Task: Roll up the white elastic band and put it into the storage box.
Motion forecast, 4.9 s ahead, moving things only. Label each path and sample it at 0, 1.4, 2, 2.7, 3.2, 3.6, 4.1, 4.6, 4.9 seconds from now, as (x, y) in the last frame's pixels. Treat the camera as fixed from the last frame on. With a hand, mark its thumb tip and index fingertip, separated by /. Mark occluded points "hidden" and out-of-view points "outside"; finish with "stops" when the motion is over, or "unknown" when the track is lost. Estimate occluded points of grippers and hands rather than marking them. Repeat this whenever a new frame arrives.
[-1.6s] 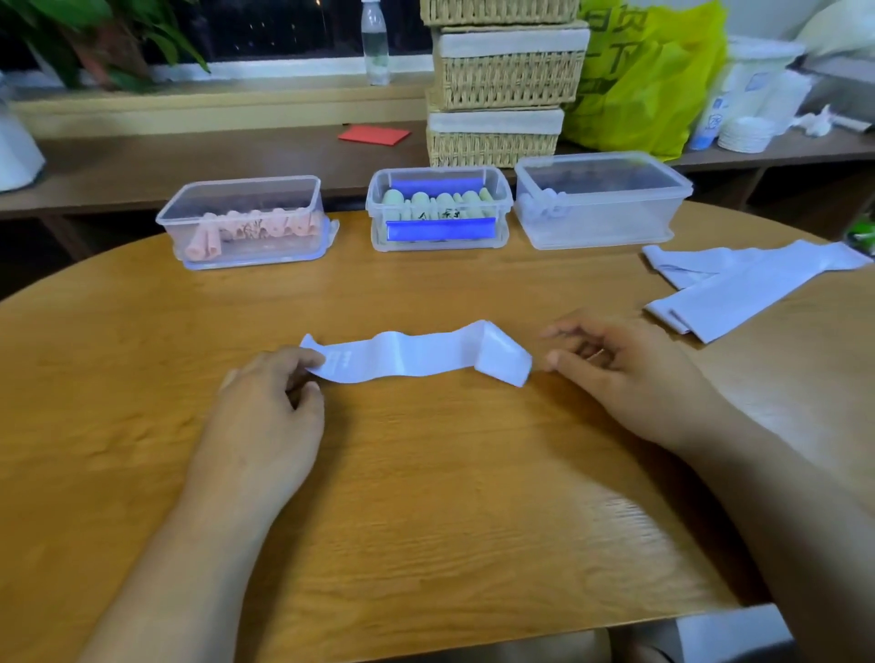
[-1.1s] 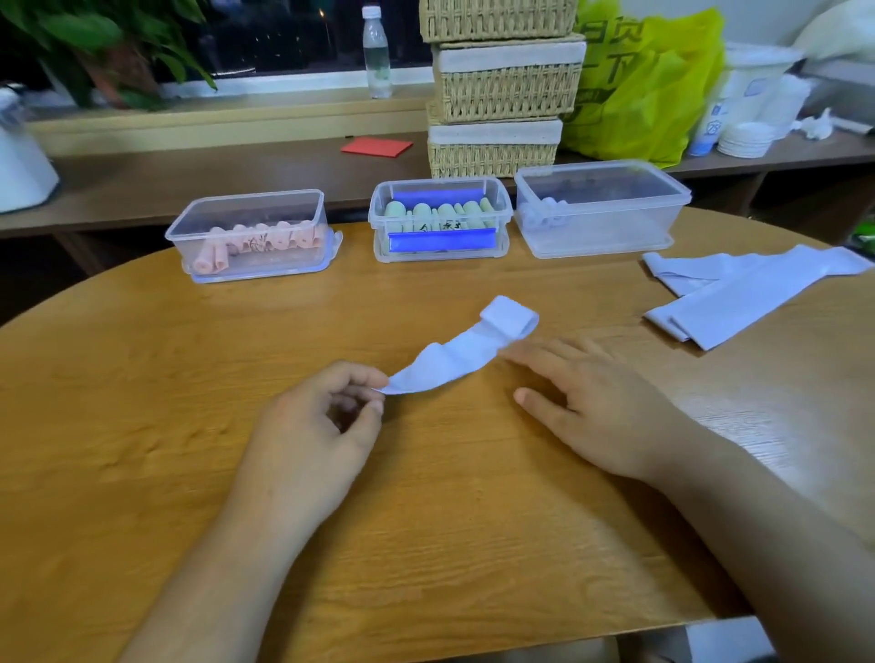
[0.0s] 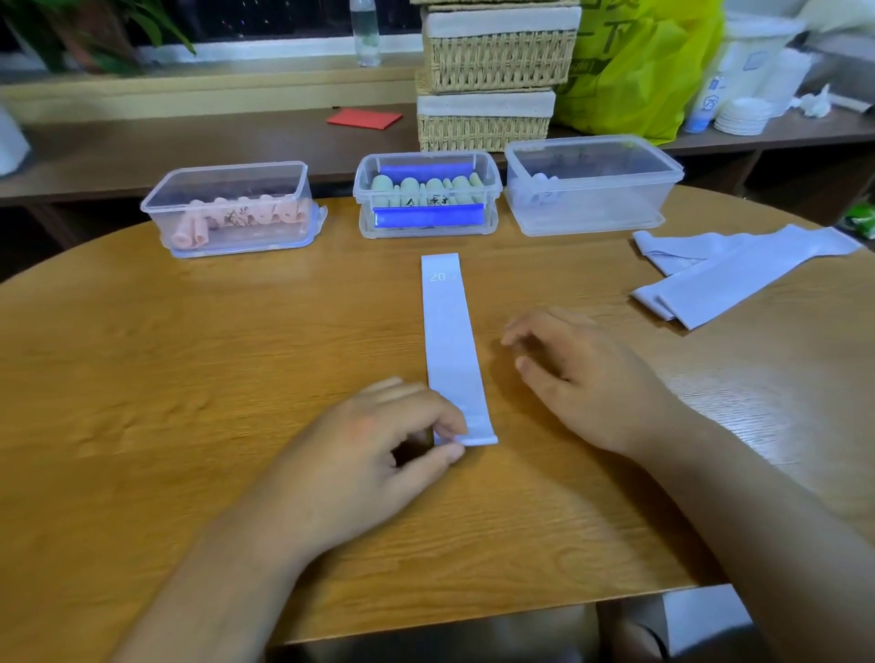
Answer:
left hand: (456, 450)/(456, 440) (446, 468)/(456, 430) (447, 460)/(445, 452) (453, 456)/(452, 455) (446, 437)/(453, 435) (450, 440)/(453, 432) (440, 450)/(454, 429) (438, 446)/(453, 430) (439, 443)/(448, 412)
right hand: (521, 360)/(503, 346) (495, 396)/(472, 380) (495, 394)/(470, 370) (492, 404)/(465, 382) (491, 431)/(477, 414) (481, 441)/(468, 427) (481, 446)/(472, 434) (480, 443)/(471, 435) (480, 433)/(470, 418)

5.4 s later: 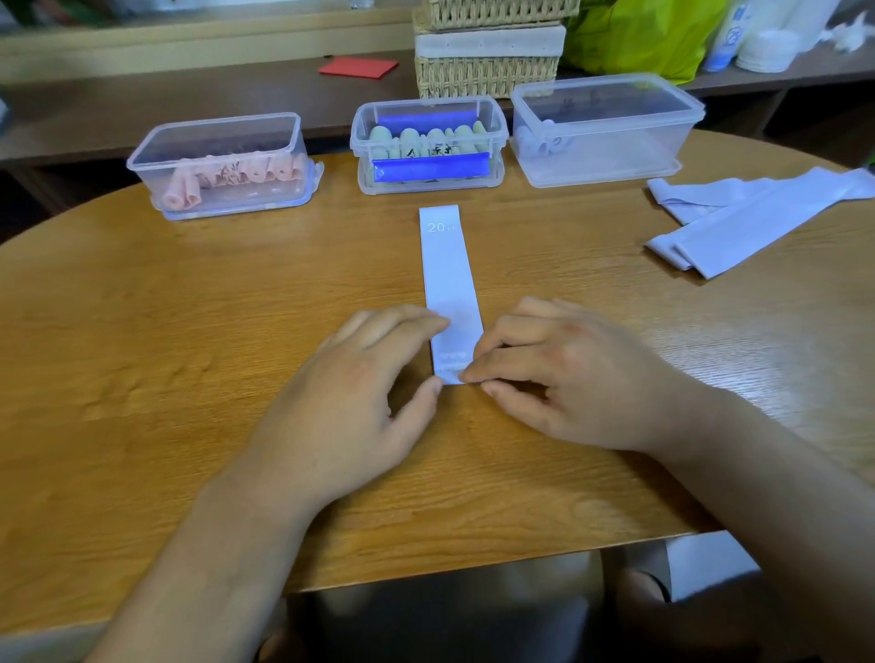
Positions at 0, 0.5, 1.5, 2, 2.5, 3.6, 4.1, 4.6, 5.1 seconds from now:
left hand: (436, 379)/(444, 324) (391, 373)/(419, 317) (399, 386)/(459, 345) (414, 384)/(454, 363) (423, 377)/(446, 335) (416, 380)/(450, 342) (420, 380)/(451, 340) (427, 375)/(455, 323) (425, 372)/(427, 292)
right hand: (489, 380)/(468, 374) (480, 359)/(462, 342) (489, 378)/(481, 378) (502, 343)/(487, 346) (494, 366)/(478, 340) (495, 353)/(481, 344) (513, 342)/(489, 339) (504, 341)/(477, 311) (479, 327)/(467, 309)

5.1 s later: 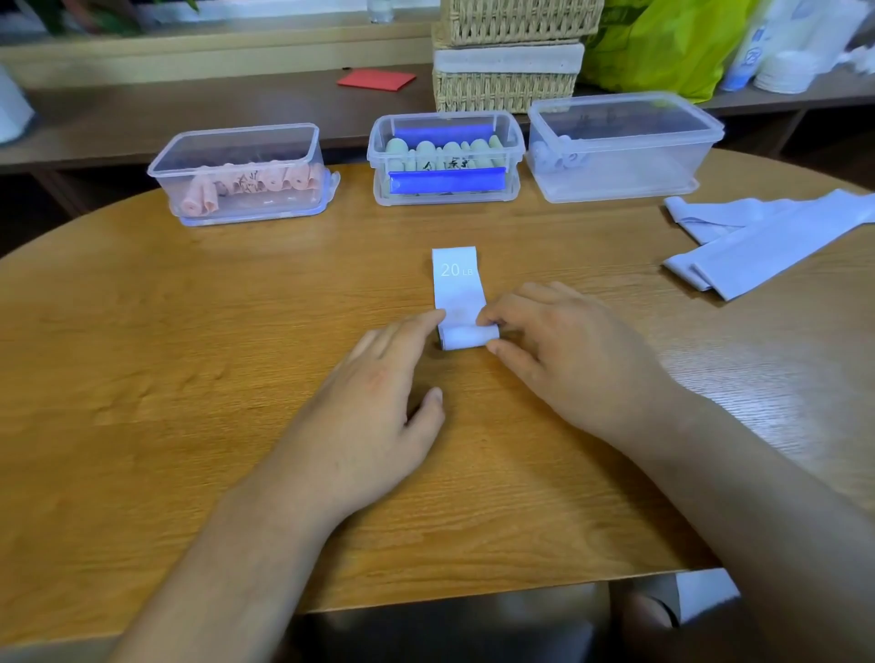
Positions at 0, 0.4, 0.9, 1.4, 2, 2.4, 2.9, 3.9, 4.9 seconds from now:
white elastic band: (462, 306) (476, 345) (475, 335) (474, 327) (483, 354) (484, 346) (483, 335) (485, 314) (455, 345)
left hand: (438, 388)/(442, 307) (425, 388)/(455, 335) (432, 394)/(466, 358) (437, 391)/(456, 320) (435, 392)/(465, 360) (446, 401)/(475, 366) (445, 399)/(468, 336) (439, 389)/(467, 323) (488, 395)/(459, 297)
right hand: (493, 344)/(482, 325) (508, 391)/(494, 372) (521, 355)/(500, 340) (509, 366)/(491, 340) (505, 389)/(499, 370) (509, 360)/(496, 350) (523, 365)/(498, 342) (495, 338)/(500, 308) (474, 348)/(429, 345)

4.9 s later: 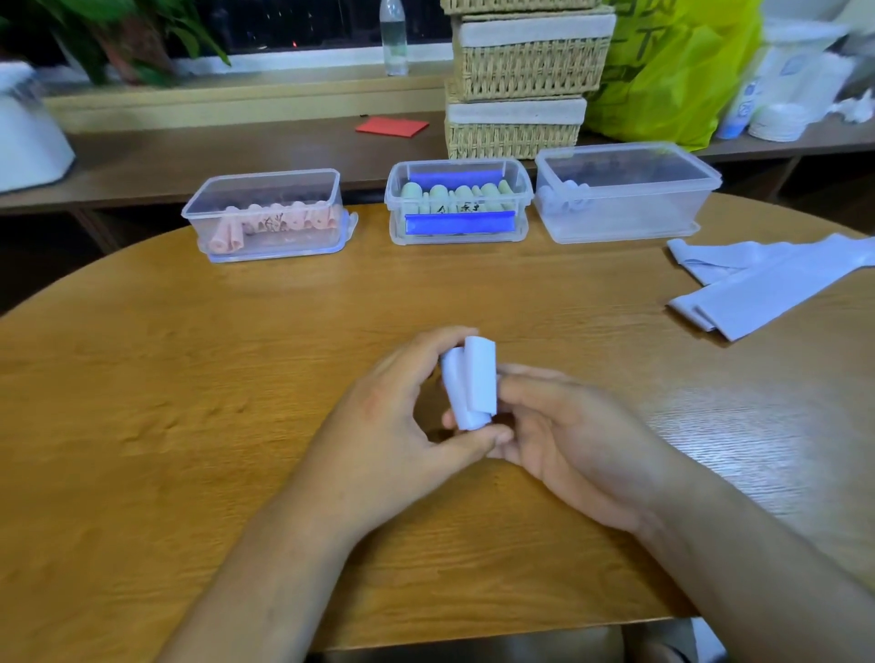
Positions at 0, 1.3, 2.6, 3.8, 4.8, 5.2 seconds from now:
white elastic band: (470, 384) (478, 403) (484, 393) (580, 353) (614, 160) (600, 180)
left hand: (502, 433)/(475, 338) (481, 436)/(482, 375) (497, 436)/(467, 358) (593, 388)/(590, 319) (558, 274)/(549, 255) (557, 271)/(551, 252)
right hand: (489, 387)/(445, 383) (473, 407)/(456, 401) (479, 400)/(478, 379) (570, 359)/(576, 341) (620, 171)/(634, 157) (605, 183)/(610, 171)

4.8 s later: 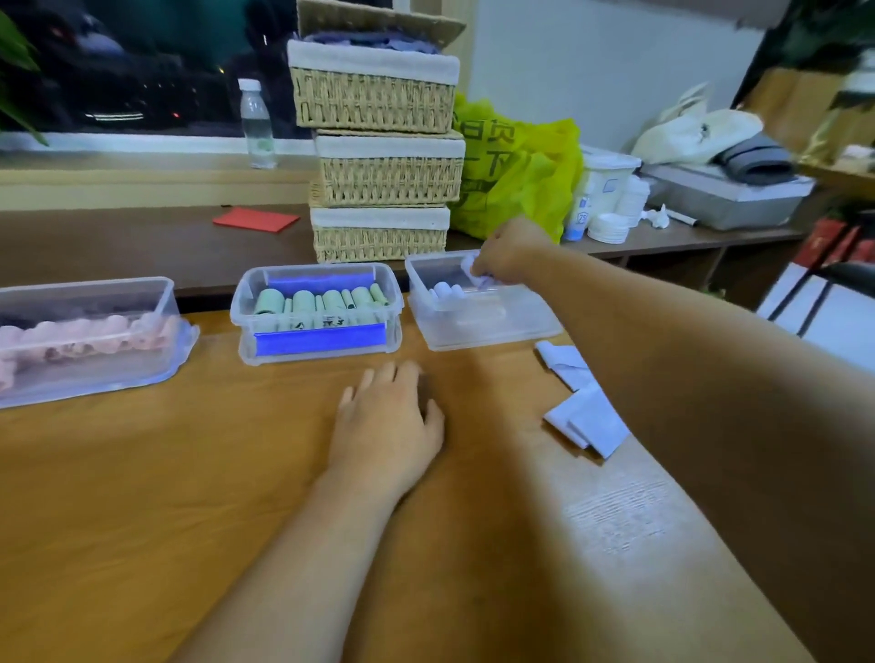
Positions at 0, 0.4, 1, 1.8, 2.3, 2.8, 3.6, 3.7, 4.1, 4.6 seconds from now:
white elastic band: (477, 271) (469, 284) (474, 289) stops
white elastic band: (606, 417) (606, 417) (606, 417) (668, 386) (686, 392) (461, 595) (332, 566) (354, 556) (377, 548) (381, 514)
left hand: (434, 394)/(423, 371) (432, 391)/(425, 368) (433, 390)/(426, 368) (478, 501)/(479, 499) (464, 598)/(473, 580) (386, 560)/(384, 545) (165, 530)/(156, 519) (170, 533)/(140, 490) (277, 582)/(275, 590) (315, 579)/(300, 502)
right hand: (485, 280)/(495, 268) (475, 286)/(477, 277) (469, 285)/(483, 287) (601, 437)/(607, 432) (630, 425)/(613, 422) (426, 490)/(425, 488) (423, 512)/(427, 491) (434, 492)/(440, 477) (475, 477)/(493, 477) (457, 564)/(453, 571)

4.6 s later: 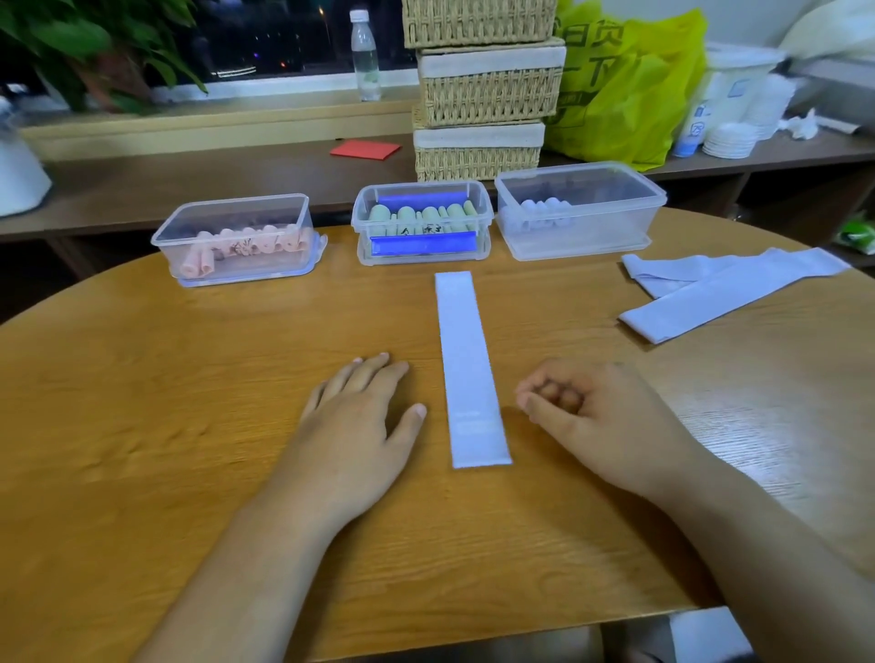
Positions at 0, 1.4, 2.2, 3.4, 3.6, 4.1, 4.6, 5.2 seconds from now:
left hand: (419, 398)/(407, 354) (471, 442)/(477, 434) (476, 469)/(477, 456) (478, 452)/(476, 441) (489, 469)/(478, 433) (462, 445)/(473, 409) (456, 444)/(472, 408) (453, 433)/(473, 400)
right hand: (525, 401)/(522, 405) (498, 443)/(486, 410) (504, 469)/(497, 458) (499, 454)/(489, 448) (502, 453)/(490, 447) (504, 438)/(487, 427) (501, 436)/(486, 417) (505, 427)/(491, 406)

